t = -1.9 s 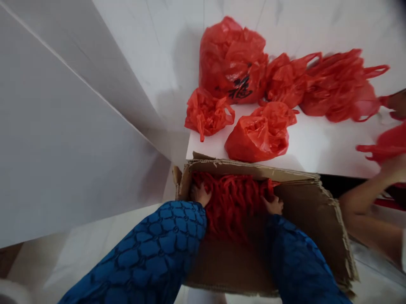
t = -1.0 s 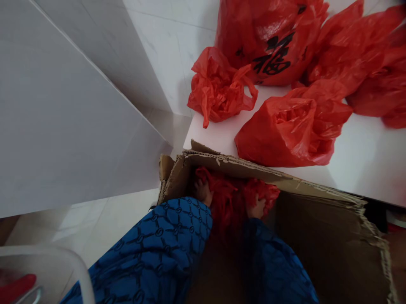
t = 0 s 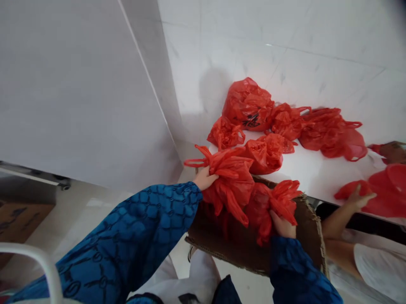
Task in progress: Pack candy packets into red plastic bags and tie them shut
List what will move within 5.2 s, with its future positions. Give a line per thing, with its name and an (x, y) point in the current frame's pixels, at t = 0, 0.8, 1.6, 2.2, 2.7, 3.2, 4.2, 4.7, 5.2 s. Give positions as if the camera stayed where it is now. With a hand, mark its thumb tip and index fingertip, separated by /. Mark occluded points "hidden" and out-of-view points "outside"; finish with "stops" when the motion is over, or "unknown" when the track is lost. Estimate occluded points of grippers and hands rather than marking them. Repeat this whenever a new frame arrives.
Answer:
large bunch of tied red plastic bags: (247, 193) outside outside outside outside outside (8, 87) stops
left hand: (220, 174)/(218, 171) outside outside outside outside outside outside outside unknown
right hand: (271, 208)/(273, 204) outside/(18, 273) outside outside outside/(4, 72) (5, 81)/(4, 71) (7, 97)/(20, 101) outside outside

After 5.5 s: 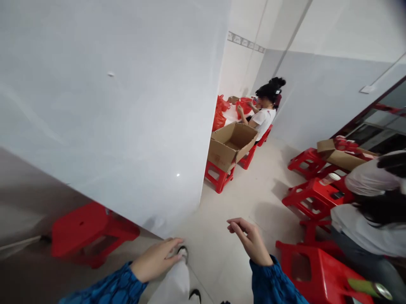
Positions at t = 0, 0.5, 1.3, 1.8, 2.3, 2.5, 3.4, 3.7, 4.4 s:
small bunch of tied red plastic bags: hidden (232, 133) (223, 143) (223, 150) (231, 132) (235, 125) (211, 219) (127, 261) outside
left hand: (179, 256)/(185, 241) (224, 169)/(225, 168) (223, 142)/(220, 145) unknown
right hand: (232, 222)/(227, 224) (244, 157)/(242, 160) (228, 146)/(229, 145) (225, 152)/(226, 152) (235, 131)/(234, 133) (240, 128)/(237, 128) (213, 211)/(203, 219) (154, 241)/(140, 248) (44, 255)/(54, 244)

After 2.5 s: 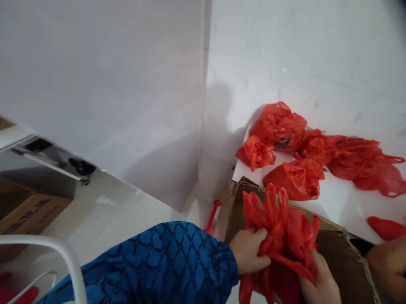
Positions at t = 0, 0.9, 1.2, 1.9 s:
small bunch of tied red plastic bags: (281, 241) outside outside (39, 109)
left hand: (267, 262)/(263, 246) outside outside (28, 113)/(27, 110)
right hand: (292, 260)/(293, 247) (5, 254)/outside (21, 186)/(22, 177) (63, 126)/(77, 127)

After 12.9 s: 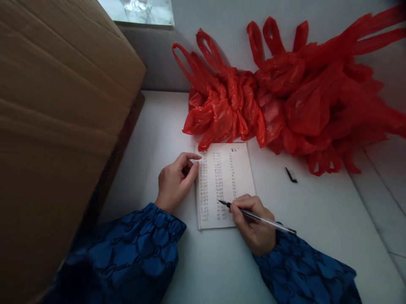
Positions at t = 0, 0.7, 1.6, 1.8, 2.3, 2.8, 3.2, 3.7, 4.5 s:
black and clear pen: (256, 217) (254, 221) (263, 212) (265, 212) (272, 213) (281, 220) (319, 198) (309, 195) (309, 190)
right hand: (235, 209)/(236, 212) (231, 212)/(233, 214) (243, 200)/(241, 197) (246, 200)/(243, 198) (248, 203)/(247, 206) (255, 206)/(244, 202) (281, 182)/(283, 186) (277, 184)/(279, 189) (281, 178)/(279, 186)

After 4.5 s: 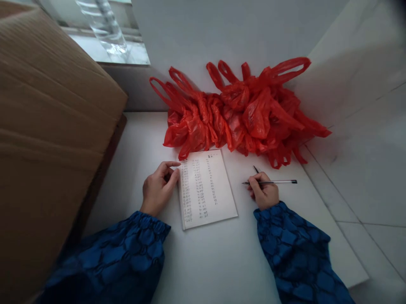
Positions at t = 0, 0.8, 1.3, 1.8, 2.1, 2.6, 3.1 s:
black and clear pen: (270, 182) (267, 209) (266, 211) (266, 215) (261, 203) (279, 187) (278, 191)
right hand: (250, 176)/(251, 183) (248, 202)/(245, 205) (246, 203)/(244, 207) (244, 205)/(243, 201) (240, 197)/(238, 198) (259, 180)/(257, 180) (259, 186)/(258, 190)

